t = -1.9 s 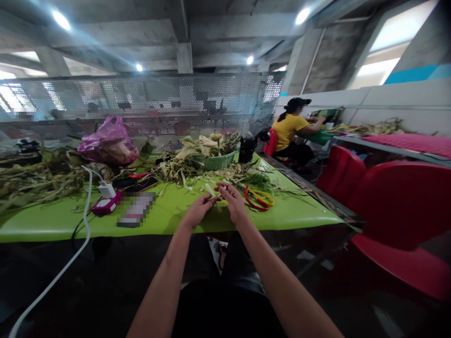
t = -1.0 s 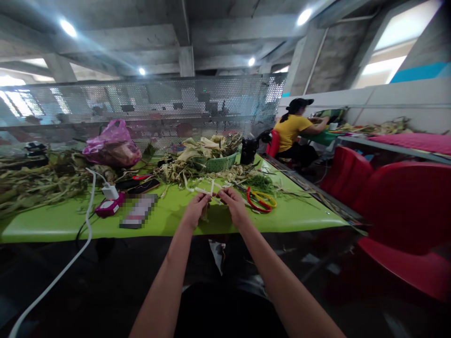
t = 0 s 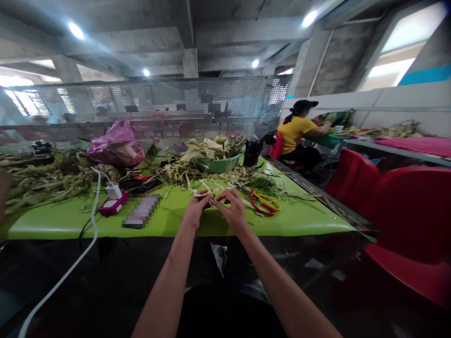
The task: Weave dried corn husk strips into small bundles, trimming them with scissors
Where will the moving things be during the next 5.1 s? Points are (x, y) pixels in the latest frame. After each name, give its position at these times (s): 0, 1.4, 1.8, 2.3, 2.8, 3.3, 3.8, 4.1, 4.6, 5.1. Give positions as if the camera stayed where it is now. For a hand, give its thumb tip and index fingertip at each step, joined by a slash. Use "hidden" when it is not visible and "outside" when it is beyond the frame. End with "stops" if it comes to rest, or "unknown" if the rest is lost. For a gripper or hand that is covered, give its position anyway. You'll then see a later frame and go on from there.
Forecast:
left hand: (212, 195)/(211, 192) (210, 195)/(208, 193) (212, 196)/(211, 195) (216, 197)/(215, 200) (220, 200)/(221, 204) (216, 197)/(216, 198) (213, 196)/(213, 197) (211, 194)/(211, 192) stops
right hand: (217, 199)/(219, 200) (212, 205)/(212, 207) (220, 195)/(218, 195) (223, 194)/(223, 198) (221, 195)/(220, 196) (222, 194)/(221, 195) (222, 195)/(224, 196) (216, 199)/(218, 198) (215, 199)/(217, 202) (219, 196)/(220, 193)

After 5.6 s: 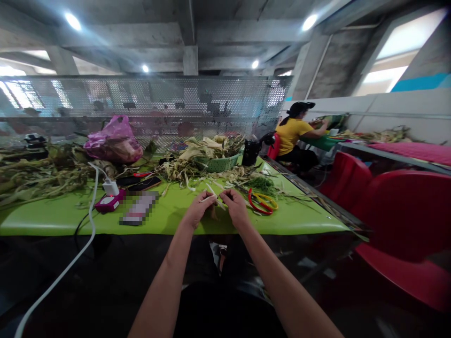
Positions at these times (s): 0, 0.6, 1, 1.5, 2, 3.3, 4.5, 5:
left hand: (216, 197)/(215, 197) (212, 193)/(210, 193) (213, 195)/(211, 194) (222, 201)/(223, 202) (213, 193)/(213, 194) (216, 196)/(216, 197) (223, 202)/(225, 198) (223, 205)/(226, 201)

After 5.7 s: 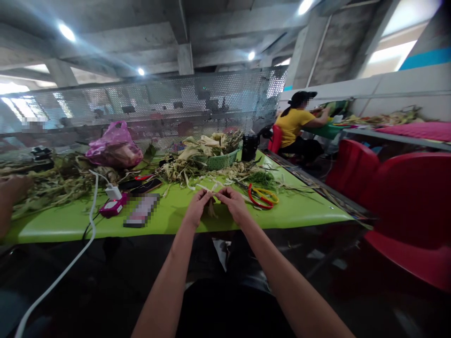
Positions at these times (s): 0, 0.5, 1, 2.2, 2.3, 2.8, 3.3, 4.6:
right hand: (217, 194)/(220, 196) (218, 193)/(220, 195) (224, 190)/(226, 186) (208, 204)/(210, 207) (212, 198)/(212, 200) (215, 194)/(218, 196) (217, 193)/(219, 194) (220, 191)/(221, 192)

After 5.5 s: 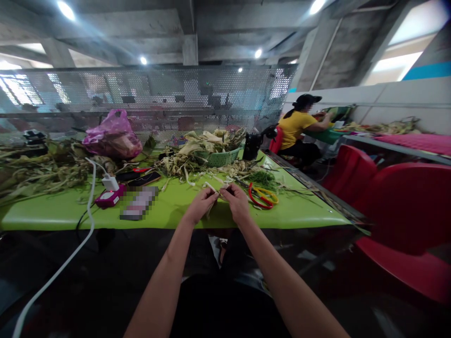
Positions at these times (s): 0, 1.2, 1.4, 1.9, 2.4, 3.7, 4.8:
woven corn husk strip bundle: (218, 193) (203, 187) (203, 188) (214, 191) (210, 191) (210, 191) (216, 194)
left hand: (220, 194)/(220, 197) (206, 187)/(206, 185) (207, 187)/(205, 186) (214, 191)/(214, 190) (212, 189)/(210, 189) (212, 188)/(212, 193) (219, 198)/(221, 196)
right hand: (221, 189)/(222, 190) (208, 202)/(199, 198) (207, 201)/(200, 198) (218, 190)/(219, 190) (215, 194)/(216, 194) (216, 194)/(215, 192) (217, 193)/(218, 190)

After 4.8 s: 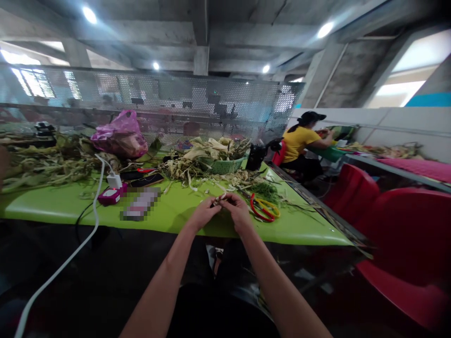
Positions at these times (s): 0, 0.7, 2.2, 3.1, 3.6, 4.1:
left hand: (221, 206)/(224, 204) (215, 204)/(216, 203) (221, 209)/(216, 207) stops
right hand: (220, 201)/(221, 197) (217, 203)/(218, 203) stops

